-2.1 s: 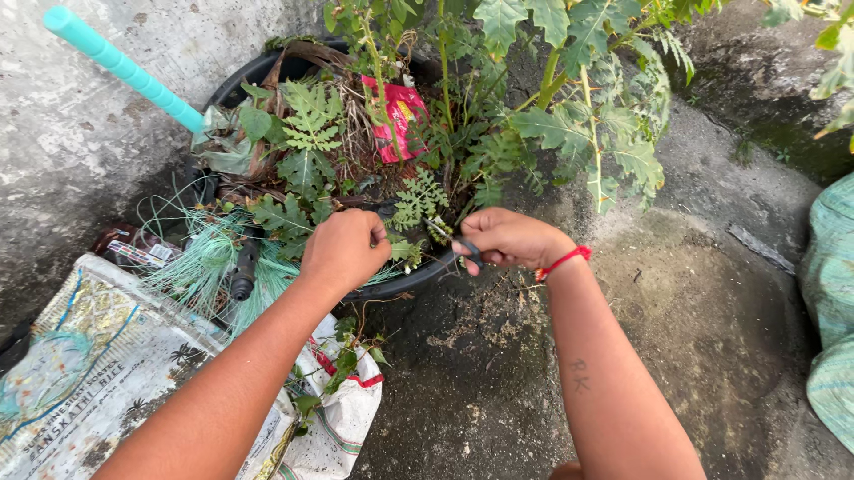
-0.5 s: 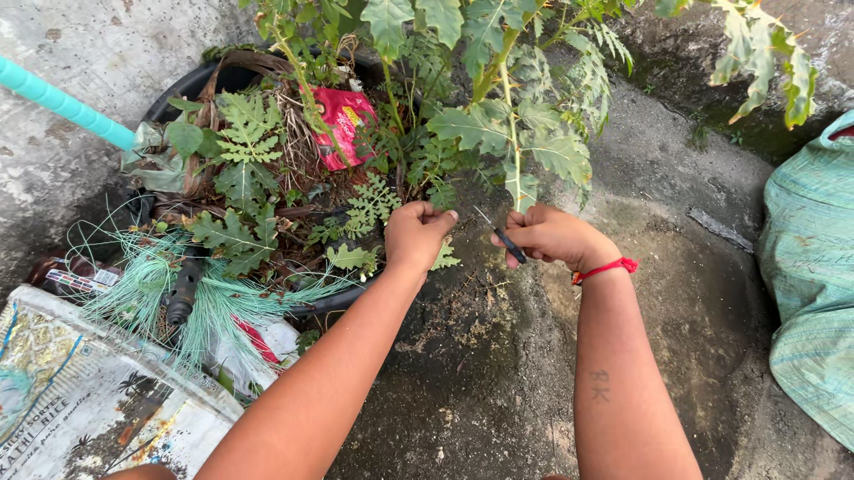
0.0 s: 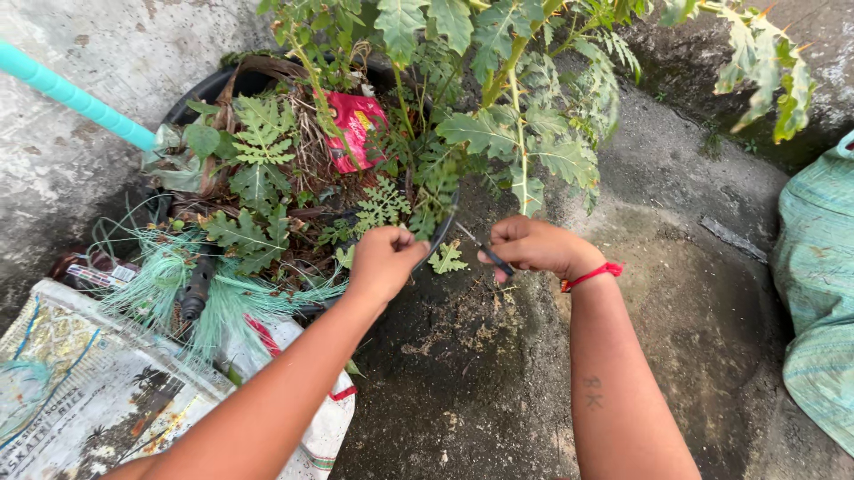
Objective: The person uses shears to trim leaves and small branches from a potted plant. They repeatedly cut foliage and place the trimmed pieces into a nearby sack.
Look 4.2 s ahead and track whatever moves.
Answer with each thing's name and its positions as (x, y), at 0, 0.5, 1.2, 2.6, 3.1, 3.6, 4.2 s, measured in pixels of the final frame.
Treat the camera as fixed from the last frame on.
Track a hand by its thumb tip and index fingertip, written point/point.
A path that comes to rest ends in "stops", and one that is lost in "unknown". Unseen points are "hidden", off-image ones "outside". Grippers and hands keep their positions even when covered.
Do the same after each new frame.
small black-handled scissors: (486, 251) (432, 255) (412, 239) (418, 245) (406, 240) (412, 232) (407, 248)
left hand: (426, 246)/(415, 254) (370, 256)/(362, 263) (371, 250)/(364, 258) (372, 246)/(367, 253) (376, 249)/(368, 255) stops
right hand: (480, 257)/(509, 259) (429, 248)/(440, 263) (420, 219)/(429, 246) (420, 266)/(452, 258) (403, 257)/(434, 250) (413, 248)/(443, 245) (410, 270)/(432, 254)

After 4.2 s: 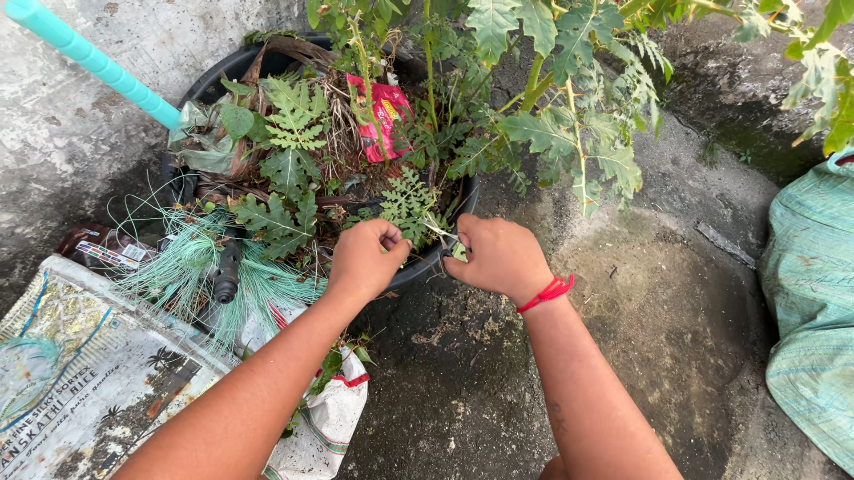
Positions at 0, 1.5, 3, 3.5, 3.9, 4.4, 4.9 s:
small black-handled scissors: (447, 240) (446, 233) (514, 193) (509, 176) (514, 173) stops
left hand: (407, 244)/(396, 247) (402, 248)/(390, 252) (413, 244)/(408, 228) (415, 278)/(412, 267) (408, 273)/(409, 255) stops
right hand: (449, 262)/(472, 247) (441, 231)/(463, 235) (519, 189)/(524, 200) (515, 165)/(522, 178) (515, 165)/(528, 176) (513, 164)/(530, 172) (519, 169)/(527, 174)

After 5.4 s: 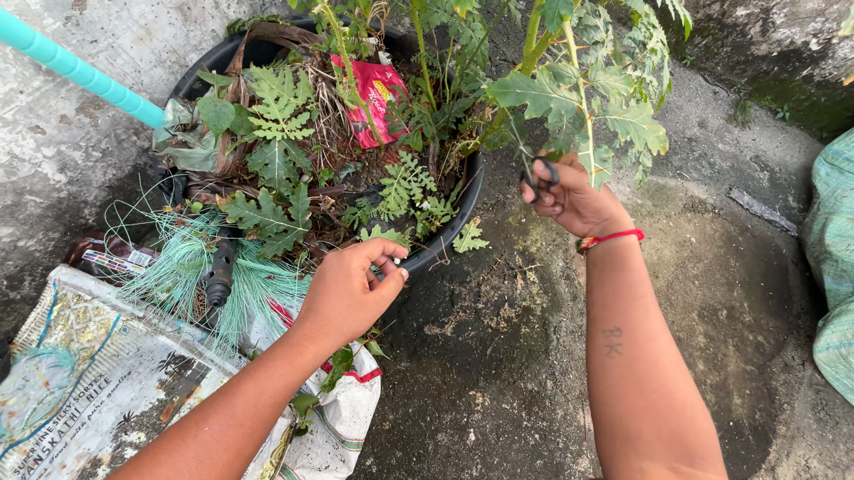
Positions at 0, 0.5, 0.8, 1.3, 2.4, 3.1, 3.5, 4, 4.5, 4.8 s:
small black-handled scissors: (532, 165) (519, 152) (516, 153) (515, 148) (525, 141) (521, 140) (517, 140) (513, 136) stops
right hand: (537, 163)/(541, 175) (529, 142)/(529, 162) (527, 141)/(520, 161) (517, 137)/(525, 147) (552, 134)/(541, 159) (545, 131)/(535, 154) (541, 132)/(533, 155) (534, 122)/(528, 146) (525, 120)/(520, 142) (520, 120)/(519, 136)

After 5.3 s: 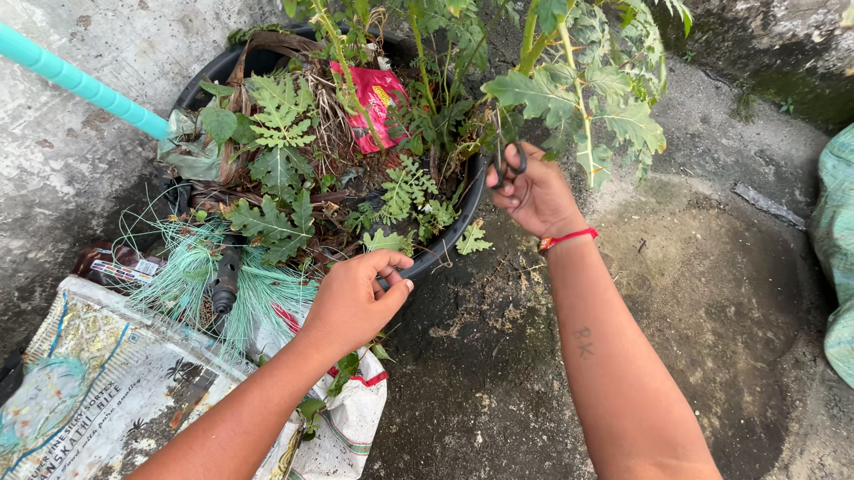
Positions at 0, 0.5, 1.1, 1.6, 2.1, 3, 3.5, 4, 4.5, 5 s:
small black-handled scissors: (504, 152) (507, 156) (501, 154) (491, 158) (484, 154) (482, 150) (503, 168) (491, 200) (516, 174) (516, 168)
right hand: (513, 144)/(512, 154) (511, 145)/(512, 158) (504, 138)/(515, 159) (494, 142)/(507, 163) (485, 140)/(501, 163) (481, 141)/(497, 161) (499, 157)/(515, 176) (484, 190)/(508, 202) (518, 160)/(526, 178) (514, 157)/(531, 172)

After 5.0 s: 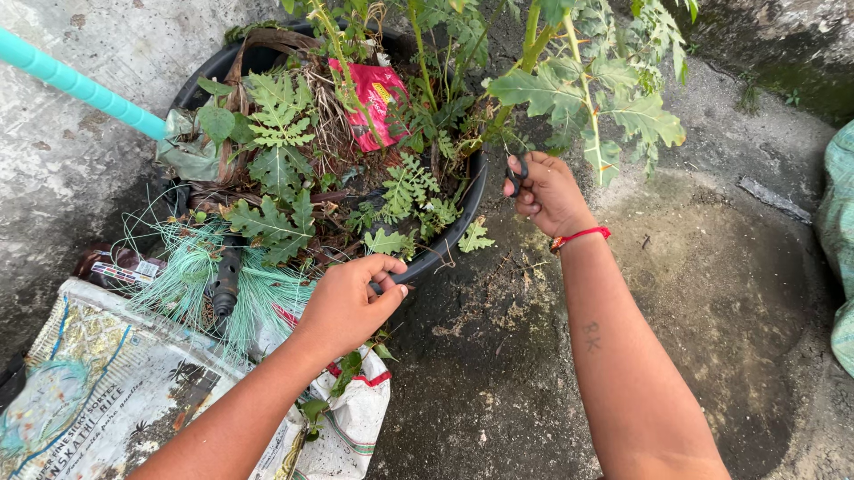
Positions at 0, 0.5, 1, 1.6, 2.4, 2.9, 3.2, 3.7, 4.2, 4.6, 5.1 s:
small black-handled scissors: (514, 167) (518, 172) (505, 173) (502, 164) (486, 176) (502, 164) (504, 163) (507, 163) (486, 172) (482, 161) (484, 156)
left hand: (402, 293)/(399, 275) (405, 295)/(401, 277) (406, 294)/(405, 276) (407, 295)/(405, 276) (407, 295)/(407, 277) (407, 295)/(406, 277) (407, 295)/(406, 277) (406, 295)/(405, 277) (401, 296)/(400, 279) (383, 299)/(382, 281) (380, 300)/(378, 281)
right hand: (511, 156)/(529, 171) (509, 164)/(531, 173) (503, 161)/(507, 178) (506, 149)/(508, 168) (483, 173)/(505, 193) (497, 166)/(522, 183) (500, 166)/(527, 179) (504, 163)/(532, 176) (482, 166)/(496, 181) (486, 141)/(489, 160) (481, 145)/(490, 156)

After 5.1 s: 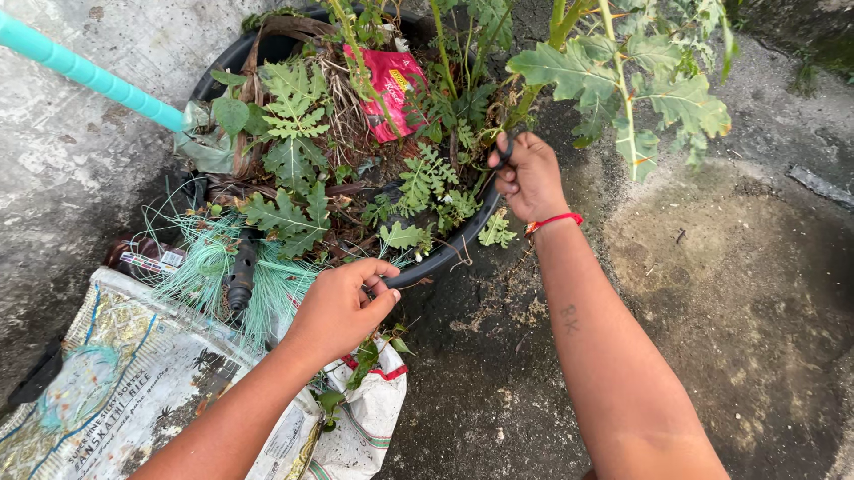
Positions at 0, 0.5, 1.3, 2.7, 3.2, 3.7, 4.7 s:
small black-handled scissors: (504, 147) (524, 163) (520, 156) (539, 300) (562, 305) (527, 287) (460, 343)
left hand: (394, 299)/(392, 279) (400, 300)/(400, 279) (399, 301)/(397, 281) (432, 307)/(432, 285) (443, 353)/(441, 335) (350, 383)/(350, 375) (353, 390)/(339, 374)
right hand: (501, 135)/(511, 147) (524, 156)/(530, 169) (515, 145)/(537, 158) (543, 324)/(570, 322) (562, 320)/(575, 332) (531, 296)/(538, 293) (470, 359)/(481, 348)

